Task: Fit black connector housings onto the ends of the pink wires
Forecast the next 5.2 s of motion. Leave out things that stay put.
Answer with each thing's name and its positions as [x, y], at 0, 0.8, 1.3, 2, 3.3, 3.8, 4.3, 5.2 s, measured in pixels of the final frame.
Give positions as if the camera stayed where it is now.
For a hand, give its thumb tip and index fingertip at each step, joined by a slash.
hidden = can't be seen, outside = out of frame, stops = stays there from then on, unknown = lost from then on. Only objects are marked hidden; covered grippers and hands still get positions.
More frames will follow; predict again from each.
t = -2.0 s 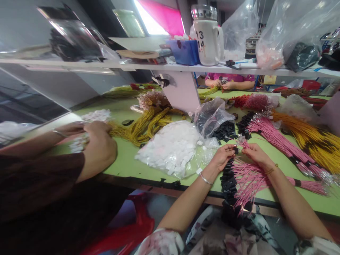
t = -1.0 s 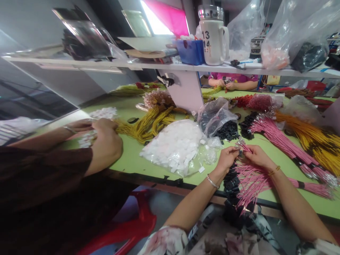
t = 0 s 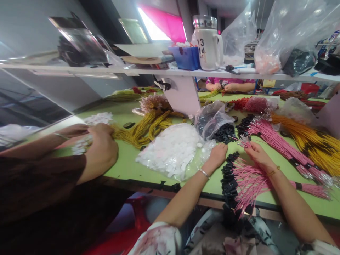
empty clear plastic bag: [207, 150] [207, 150] [207, 150] [207, 150] [205, 150] [162, 182] hidden hidden
left hand: [225, 151]/[228, 152] [236, 149]/[236, 147] [236, 151]/[234, 147] [237, 155]/[239, 149] [206, 146]/[203, 141] [157, 173]/[167, 164] [185, 208]/[186, 208] [229, 149]/[232, 149]

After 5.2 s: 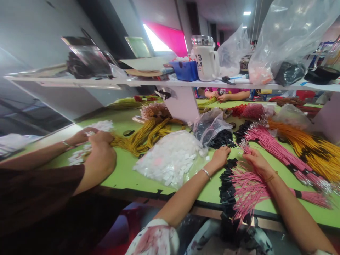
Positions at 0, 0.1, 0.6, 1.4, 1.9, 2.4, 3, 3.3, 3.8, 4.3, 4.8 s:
black connector housing: hidden [229, 151] [235, 155] [237, 158] hidden hidden hidden hidden hidden hidden hidden
black connector housing: hidden hidden hidden hidden hidden [224, 151] [236, 154] [236, 156] [237, 159] hidden hidden
left hand: [227, 156]/[230, 155] [227, 157]/[230, 155] [236, 158]/[237, 153] [238, 158]/[237, 157] [229, 160]/[232, 160] [224, 155]/[226, 152] [238, 157]/[236, 153] [237, 160]/[234, 154] [239, 162]/[237, 158] [225, 150]/[226, 148] [225, 153]/[227, 149]
right hand: [242, 156]/[244, 155] [241, 156]/[244, 155] [240, 156]/[245, 160] [240, 159]/[243, 161] [244, 156]/[246, 157] [241, 158]/[246, 160] [243, 157]/[248, 160] [242, 158]/[247, 161] [240, 159]/[245, 162] [242, 154]/[245, 154] [241, 156]/[244, 154]

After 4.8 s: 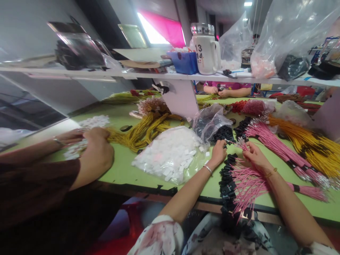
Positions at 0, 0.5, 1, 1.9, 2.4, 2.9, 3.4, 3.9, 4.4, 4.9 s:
black connector housing: [225, 145] [235, 150] [235, 153] [236, 155] [236, 157] [237, 156] hidden hidden hidden hidden
black connector housing: hidden hidden hidden hidden hidden hidden [228, 142] [233, 145] [236, 151] [236, 152]
left hand: [225, 149]/[227, 146] [238, 153]/[236, 149] [236, 157]/[237, 150] [237, 156]/[239, 154] [236, 159]/[238, 156] [238, 157]/[239, 154] [225, 146]/[231, 143] [233, 147]/[235, 144] [237, 155]/[238, 149] [235, 155]/[238, 150]
right hand: [242, 152]/[244, 151] [239, 154]/[242, 154] [240, 152]/[243, 154] [240, 156]/[244, 157] [241, 152]/[245, 155] [238, 157]/[240, 158] [242, 151]/[246, 153] [242, 151]/[243, 153] [241, 151]/[244, 153] [242, 154]/[246, 155]

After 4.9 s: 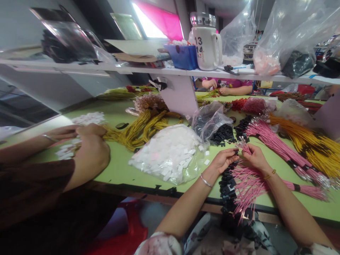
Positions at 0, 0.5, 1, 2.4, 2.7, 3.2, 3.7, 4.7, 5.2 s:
black connector housing: hidden hidden hidden hidden hidden hidden [228, 143] [236, 149] [236, 150]
left hand: [235, 154]/[238, 150] [236, 154]/[237, 156] [232, 152]/[234, 151] [235, 153]/[234, 148] [234, 152]/[234, 148] [237, 153]/[237, 150] [228, 145]/[232, 143] [236, 152]/[236, 147] [238, 149]/[237, 150]

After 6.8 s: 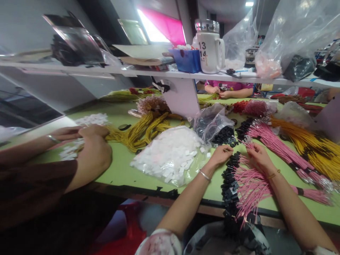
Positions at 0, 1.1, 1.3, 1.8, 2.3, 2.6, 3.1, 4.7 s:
left hand: [233, 153]/[234, 152] [236, 153]/[237, 149] [237, 154]/[237, 150] [237, 154]/[237, 150] [237, 154]/[236, 150] [237, 155]/[236, 151] [237, 154]/[236, 151] [236, 150]/[236, 145]

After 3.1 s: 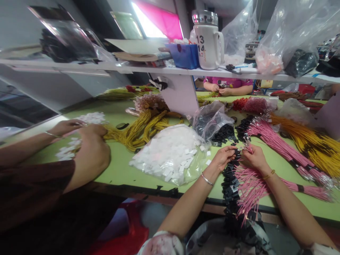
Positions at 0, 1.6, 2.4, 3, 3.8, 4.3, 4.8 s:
left hand: [237, 152]/[236, 149] [236, 148]/[236, 143] [237, 153]/[235, 146] [237, 154]/[236, 148] [229, 148]/[231, 145] [224, 146]/[228, 143] [230, 148]/[232, 143]

